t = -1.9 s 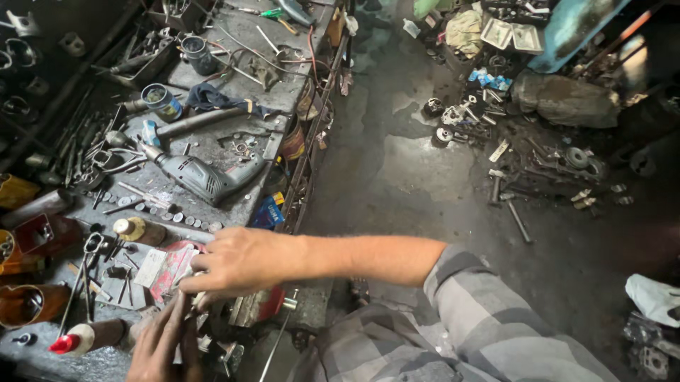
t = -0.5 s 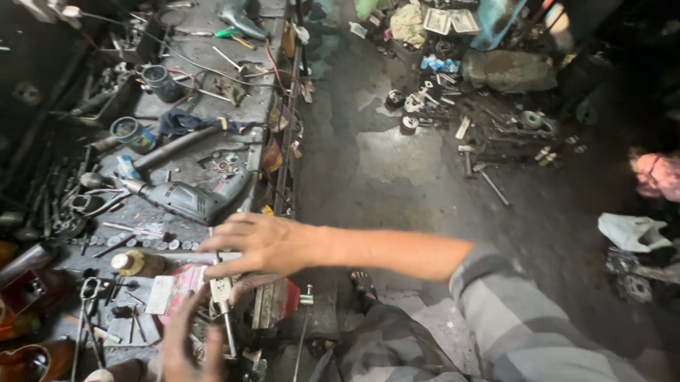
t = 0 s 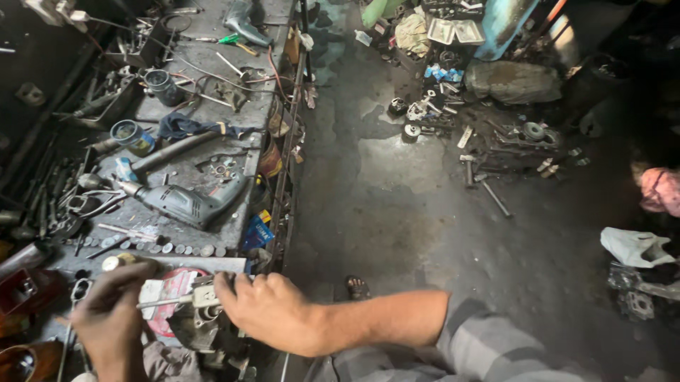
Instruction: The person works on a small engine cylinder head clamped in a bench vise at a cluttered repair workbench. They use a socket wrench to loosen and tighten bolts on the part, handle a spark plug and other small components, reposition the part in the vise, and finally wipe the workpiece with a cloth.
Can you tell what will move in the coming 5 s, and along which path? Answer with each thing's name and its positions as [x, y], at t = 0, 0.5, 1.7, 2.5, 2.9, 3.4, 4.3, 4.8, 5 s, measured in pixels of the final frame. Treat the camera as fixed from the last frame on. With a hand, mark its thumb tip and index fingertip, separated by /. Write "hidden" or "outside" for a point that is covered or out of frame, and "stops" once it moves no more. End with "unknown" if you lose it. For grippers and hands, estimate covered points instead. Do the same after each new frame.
silver two-handled tap wrench: [206, 296] [203, 297] [207, 299] [192, 289] [191, 281] [195, 286] [203, 295] [212, 286] [214, 280]
left hand: [140, 286]/[146, 278] [71, 291]/[105, 262] [202, 331]/[201, 282] [188, 308]/[210, 266] [184, 283]/[201, 251] [232, 317]/[162, 309] [248, 310]/[188, 302] [233, 325]/[196, 286] [223, 330]/[198, 276]
right hand: [226, 314]/[219, 276] [193, 321]/[165, 295] [214, 323]/[192, 279] [192, 306]/[198, 259] [197, 297]/[210, 250] [209, 301]/[173, 311] [224, 296]/[182, 288] [226, 290]/[205, 262] [227, 289]/[211, 258]

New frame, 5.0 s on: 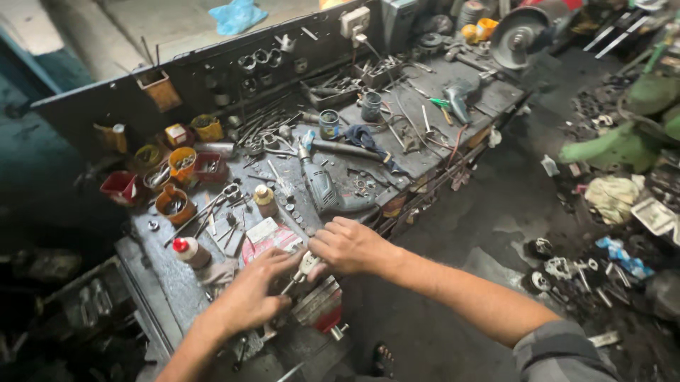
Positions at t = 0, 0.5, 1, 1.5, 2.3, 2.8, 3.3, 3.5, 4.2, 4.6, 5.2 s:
silver two-handled tap wrench: [308, 263] [315, 264] [311, 263] [294, 264] [301, 260] [302, 261] [314, 266] [317, 269] [315, 264] [311, 267] [296, 271]
left hand: [284, 303]/[301, 250] [282, 267]/[324, 257] [267, 208]/[277, 197] [268, 197]/[267, 188] [330, 280]/[297, 262] [317, 292]/[288, 255] [305, 303]/[307, 255] [296, 299]/[317, 254] [286, 285]/[332, 248] [281, 252]/[334, 258] [263, 268]/[320, 262]
right hand: [310, 277]/[319, 246] [300, 274]/[332, 270] [300, 274]/[288, 251] [282, 274]/[281, 255] [308, 260]/[284, 251] [310, 268]/[293, 244] [318, 273]/[323, 245] [315, 281]/[332, 256] [307, 273]/[334, 256] [330, 268]/[296, 249] [317, 253]/[282, 245]

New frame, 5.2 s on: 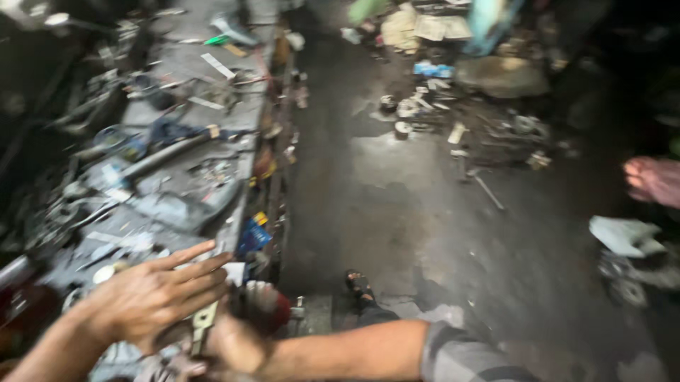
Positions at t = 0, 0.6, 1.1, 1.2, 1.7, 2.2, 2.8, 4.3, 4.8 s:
silver two-handled tap wrench: [204, 315] [213, 300] [200, 308] [202, 305] [205, 306] [208, 302] [217, 298] [210, 296] [203, 302]
left hand: [170, 344]/[221, 283] [222, 326]/[220, 336] [237, 337]/[222, 331] [199, 368]/[186, 352] [198, 362]/[192, 358] [239, 337]/[253, 336] [182, 294]/[127, 277] [193, 318]/[219, 277] [172, 310]/[180, 275]
right hand: [206, 283]/[161, 314] [166, 288]/[180, 276] [129, 300]/[166, 279] [175, 275]/[205, 260] [217, 265]/[214, 268] [185, 267]/[173, 275] [240, 308]/[255, 292] [206, 312]/[219, 263] [222, 319]/[230, 284]

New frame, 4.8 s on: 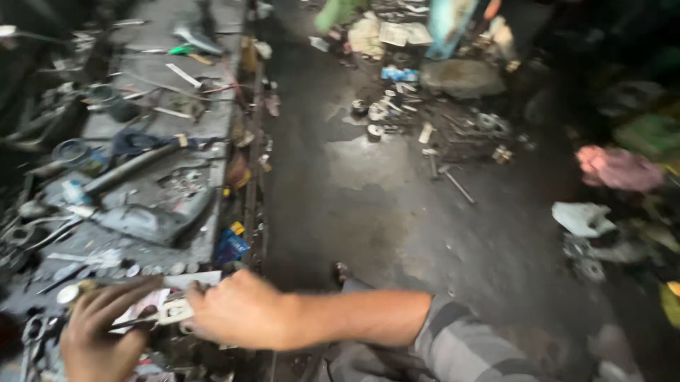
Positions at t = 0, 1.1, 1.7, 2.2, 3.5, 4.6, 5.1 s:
silver two-handled tap wrench: [176, 310] [170, 323] [189, 306] [199, 305] [191, 321] [175, 321] [179, 320]
left hand: [144, 322]/[150, 286] [217, 318]/[154, 331] [217, 332]/[178, 316] [196, 355]/[189, 302] [139, 294]/[144, 286] [215, 301]/[163, 329] [214, 325]/[179, 332]
right hand: [196, 324]/[203, 289] [174, 320]/[129, 359] [209, 300]/[154, 302] [213, 320]/[182, 275] [195, 348]/[167, 333] [199, 325]/[155, 359] [200, 319]/[147, 333]

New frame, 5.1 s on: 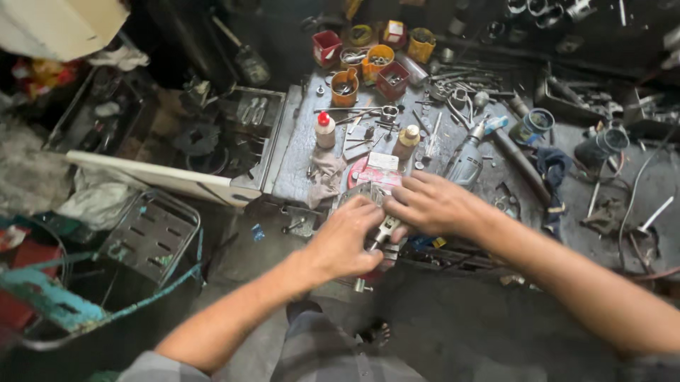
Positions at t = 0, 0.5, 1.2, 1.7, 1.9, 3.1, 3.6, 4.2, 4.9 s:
silver two-handled tap wrench: [389, 225] [388, 234] [391, 232] [386, 238] [385, 237] [392, 207] [398, 208] [407, 203] [409, 205]
left hand: [377, 250]/[379, 223] [361, 248]/[387, 223] [356, 244]/[403, 224] [370, 218]/[407, 239] [369, 216]/[404, 234] [378, 237]/[373, 217] [369, 173]/[381, 162] [416, 251]/[415, 249] [372, 196]/[387, 168]
right hand: [385, 241]/[385, 203] [383, 247]/[406, 219] [381, 237]/[419, 220] [397, 254]/[366, 229] [399, 247]/[365, 227] [381, 166]/[383, 172] [404, 221]/[409, 218] [373, 173]/[353, 164] [419, 164]/[405, 147]

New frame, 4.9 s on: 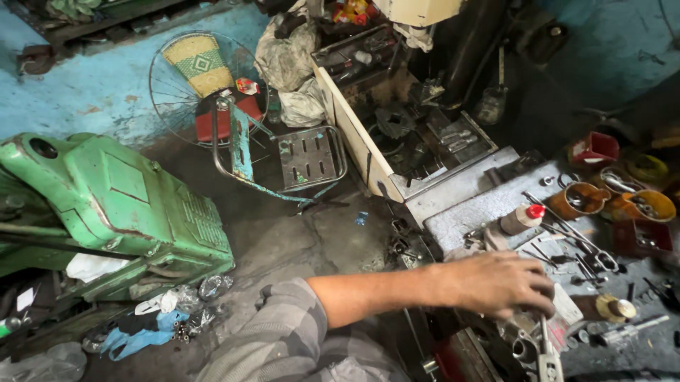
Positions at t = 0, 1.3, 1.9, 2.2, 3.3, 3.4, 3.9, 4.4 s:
silver two-handled tap wrench: [549, 367] [544, 372] [535, 378] outside [548, 373] [544, 371] [542, 381] outside
left hand: [516, 318]/[563, 315] [545, 313]/[588, 326] outside outside outside outside [371, 308]/[392, 318] [414, 223]/[418, 236]
right hand: [604, 347]/[604, 318] outside [467, 306]/[489, 316] outside/[482, 375] outside outside [435, 294]/[442, 295] outside

